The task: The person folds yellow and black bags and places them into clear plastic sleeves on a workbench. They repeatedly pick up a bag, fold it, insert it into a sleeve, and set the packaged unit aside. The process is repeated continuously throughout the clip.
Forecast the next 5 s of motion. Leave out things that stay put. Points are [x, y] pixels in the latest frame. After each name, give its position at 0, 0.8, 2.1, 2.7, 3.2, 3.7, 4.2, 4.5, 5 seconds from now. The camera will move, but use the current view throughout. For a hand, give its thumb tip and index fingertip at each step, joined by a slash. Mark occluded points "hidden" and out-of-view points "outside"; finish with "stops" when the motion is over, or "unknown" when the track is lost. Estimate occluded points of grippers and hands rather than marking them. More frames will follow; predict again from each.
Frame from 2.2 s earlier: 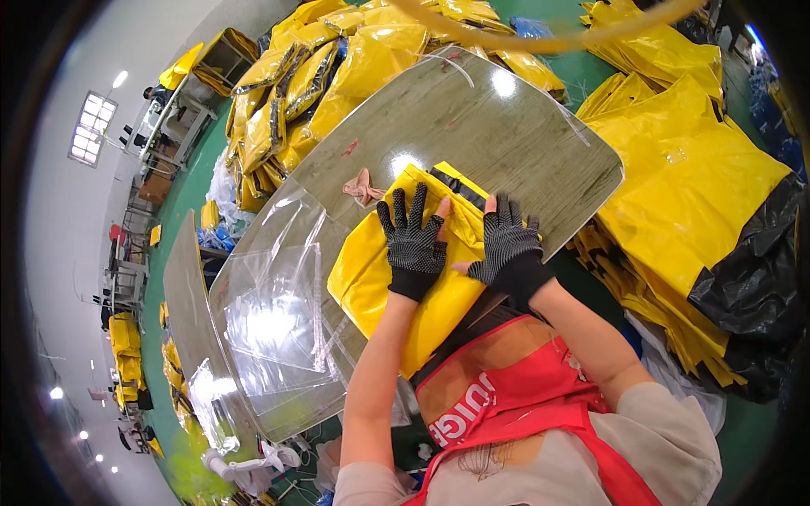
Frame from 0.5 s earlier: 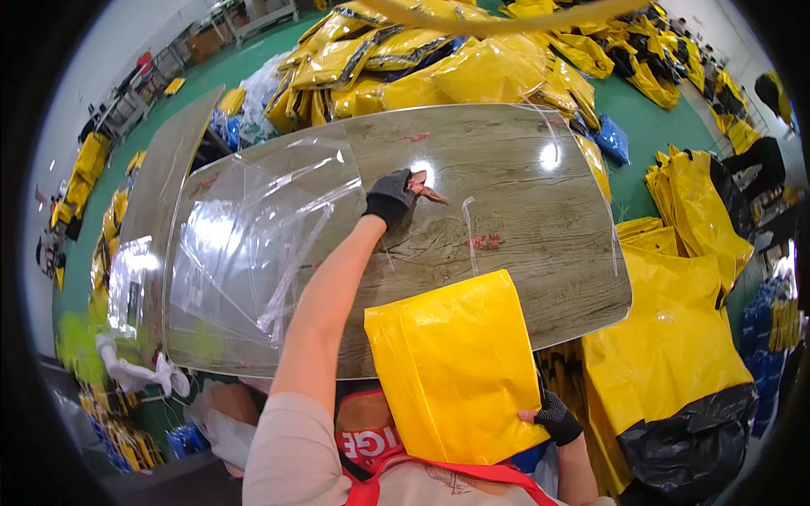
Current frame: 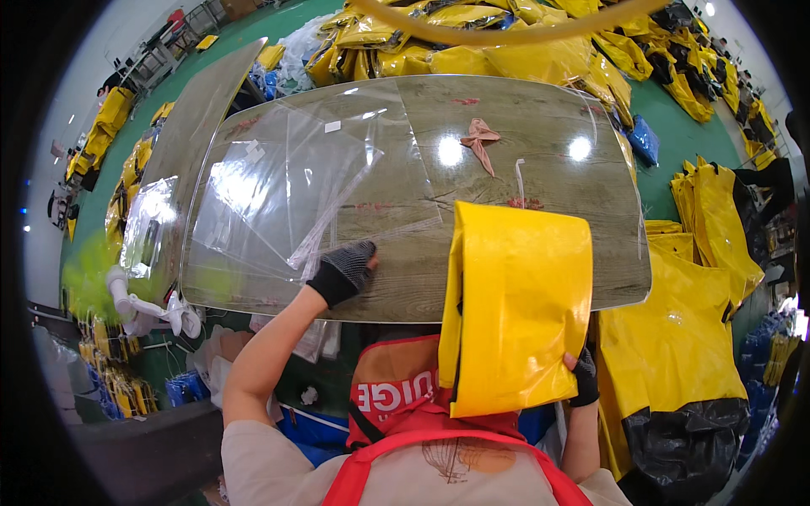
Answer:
yellow and black bag: [516, 307] [547, 306] [520, 342] [414, 348] [411, 350] [416, 354] [425, 367] [417, 362] [410, 372]
clear plastic sleeve: [348, 183] [400, 243] [408, 238] [397, 207] [408, 216] [417, 221] [420, 247] [419, 241] [425, 266]
left hand: [373, 259]/[365, 250] [456, 281]/[449, 255] [401, 267]/[412, 244] [380, 294]/[387, 258] [361, 300]/[353, 266] [359, 302]/[362, 293] [374, 359]/[378, 341] [355, 296]/[354, 282] [349, 318]/[357, 300]
right hand: [567, 358]/[564, 334] [592, 362]/[592, 337] [579, 384]/[580, 355] [489, 248]/[489, 240] [473, 270]/[471, 272] [502, 302]/[491, 293] [491, 357]/[495, 337] [473, 317]/[474, 300] [486, 349]/[481, 342]

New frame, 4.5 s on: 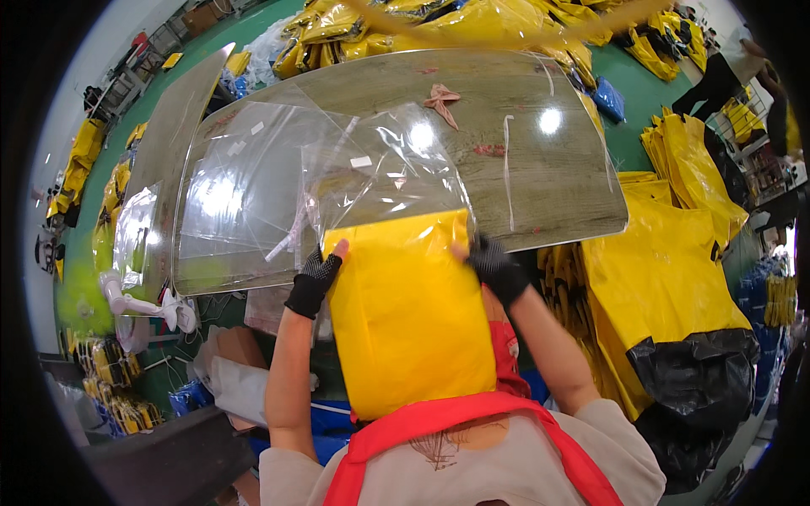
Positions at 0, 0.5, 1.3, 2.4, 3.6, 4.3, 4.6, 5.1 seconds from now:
yellow and black bag: [409, 312] [402, 321] [418, 307] [438, 314] [435, 264] [434, 191] [521, 134] [522, 203]
clear plastic sleeve: [392, 183] [400, 205] [404, 240] [435, 277] [426, 250] [425, 184] [516, 126] [519, 215]
left hand: [340, 255]/[339, 245] [336, 270]/[343, 257] [378, 312]/[348, 271] [383, 304]/[378, 278] [407, 363]/[397, 323] [552, 288]/[573, 250] [531, 253]/[517, 208] [472, 249]/[484, 193]
right hand: [456, 257]/[455, 245] [474, 289]/[468, 287] [469, 305]/[477, 255] [496, 275]/[483, 268] [555, 344]/[530, 279] [543, 260]/[551, 235] [600, 220]/[594, 197] [545, 262]/[559, 168]

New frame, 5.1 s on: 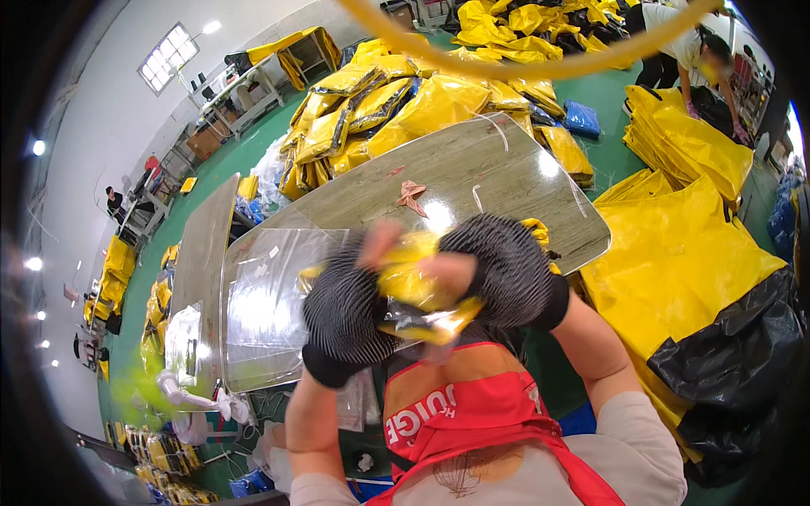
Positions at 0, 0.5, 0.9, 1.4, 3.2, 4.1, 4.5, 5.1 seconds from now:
yellow and black bag: [424, 278] [406, 262] [390, 301] [346, 309] [435, 347] [390, 333] [416, 347] [335, 25]
clear plastic sleeve: [424, 288] [406, 268] [390, 301] [344, 290] [434, 339] [390, 333] [416, 347] [335, 25]
yellow and black bag: [690, 278] [690, 278] [690, 278] [690, 278] [690, 278] [690, 278] [690, 278] [705, 294]
thin white peel-off strip: hidden hidden hidden hidden [478, 179] [450, 166] stops
left hand: [409, 321]/[395, 280] [300, 287]/[311, 249] [281, 313]/[301, 298] [168, 296]/[199, 274] [362, 277]/[374, 279] [296, 354]/[302, 353] [381, 333]/[365, 312] [249, 96]/[240, 83]
right hand: [444, 319]/[439, 242] [495, 214]/[490, 198] [479, 233]/[464, 236] [478, 132]/[466, 126] [495, 113]/[497, 111] [483, 279]/[466, 276] [481, 298]/[460, 276] [595, 256]/[605, 249]

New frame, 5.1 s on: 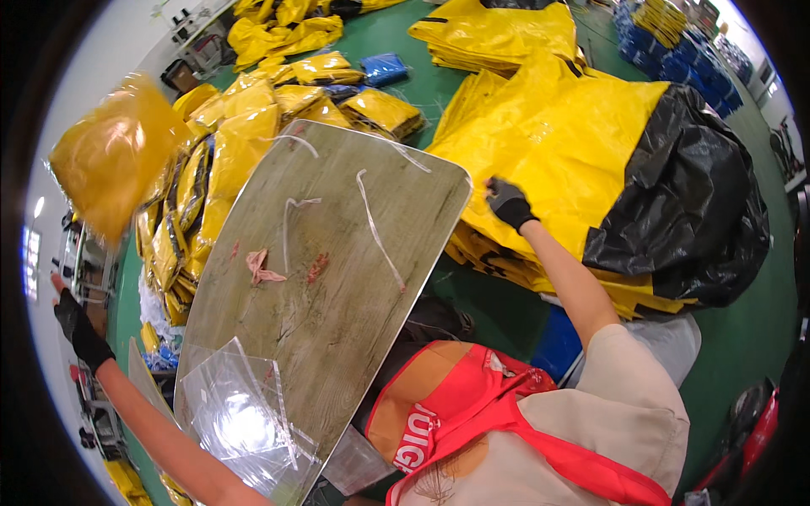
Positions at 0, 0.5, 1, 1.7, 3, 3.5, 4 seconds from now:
yellow and black bag: [607, 171] [588, 149] [365, 299] [317, 349] [309, 306] [250, 341] [320, 377]
left hand: [93, 280]/[80, 272] [256, 341]/[275, 323] [196, 392]/[217, 379] [235, 474]/[232, 473] [302, 325]/[273, 311] [354, 363]/[328, 335] [345, 383]/[316, 363]
right hand: [472, 200]/[478, 186] [481, 130]/[473, 137] [406, 486]/[391, 487] [418, 257]/[408, 229] [431, 208]/[431, 183] [200, 221]/[195, 207] [392, 344]/[372, 319]

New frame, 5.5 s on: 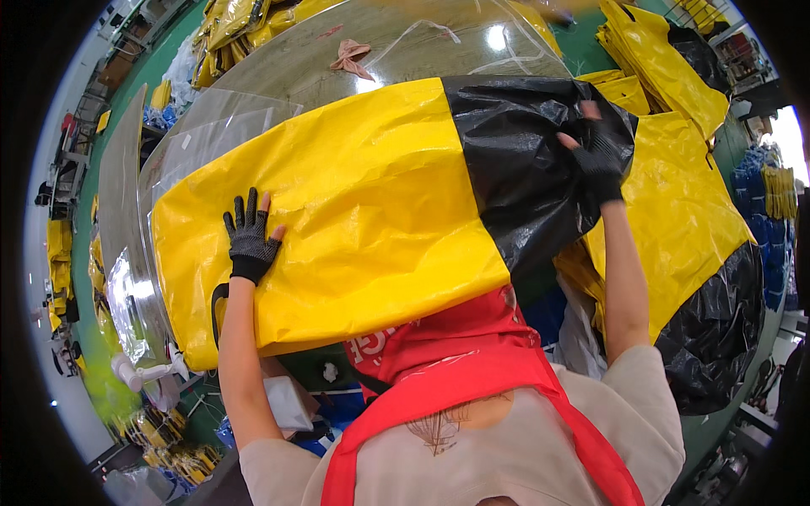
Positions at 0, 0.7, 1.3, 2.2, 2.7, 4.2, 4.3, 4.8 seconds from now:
yellow and black bag: [386, 209] [338, 189] [330, 188] [364, 176] [320, 190] [395, 159] [387, 163] [314, 190]
left hand: [280, 228]/[264, 195] [366, 236]/[344, 192] [232, 351]/[215, 350] [300, 253]/[316, 233] [177, 337]/[170, 328] [483, 140]/[462, 97] [490, 136]/[470, 97] [480, 160]/[468, 126]
right hand: [561, 140]/[581, 112] [499, 129]/[503, 93] [501, 155]/[495, 117] [463, 91]/[471, 82] [482, 79]/[496, 77] [544, 76]/[557, 67] [585, 70]/[597, 67] [387, 171]/[372, 155]

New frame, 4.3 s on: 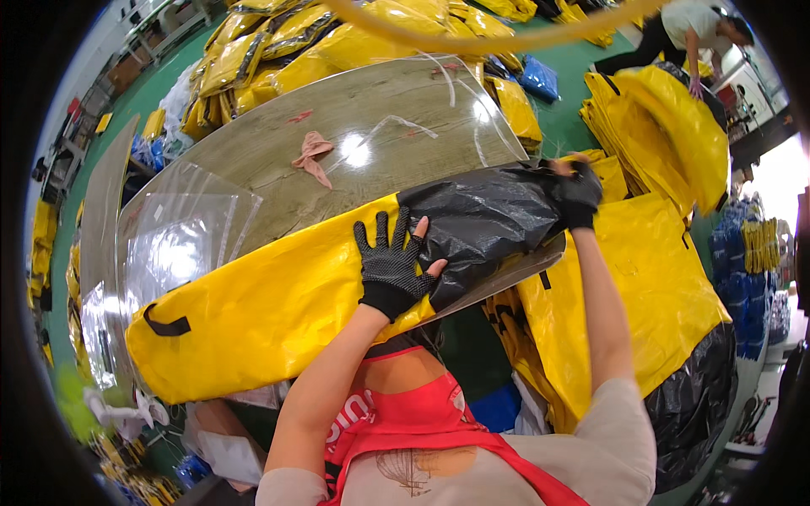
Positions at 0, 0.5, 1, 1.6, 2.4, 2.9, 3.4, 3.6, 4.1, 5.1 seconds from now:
yellow and black bag: [348, 276] [274, 300] [240, 325] [244, 325] [242, 335] [321, 281] [340, 311] [342, 318] [346, 375] [387, 314]
small pink rag: [313, 153] [313, 153] [313, 153] [313, 153] [313, 153] [313, 153] [313, 153] [313, 153] [313, 153] [329, 150]
left hand: [450, 263]/[436, 219] [439, 282]/[432, 247] [312, 339]/[296, 299] [269, 318]/[247, 276] [141, 393]/[146, 366] [381, 236]/[347, 206] [385, 247]/[394, 209] [389, 245]/[404, 212] [359, 263]/[368, 235] [326, 161]/[320, 149]
right hand: [567, 182]/[581, 175] [333, 312]/[320, 296] [306, 346]/[302, 334] [296, 318]/[291, 274] [255, 327]/[250, 298] [295, 331]/[273, 322] [367, 399]/[351, 381] [391, 309]/[389, 281] [423, 332]/[410, 319] [451, 365]/[444, 343]

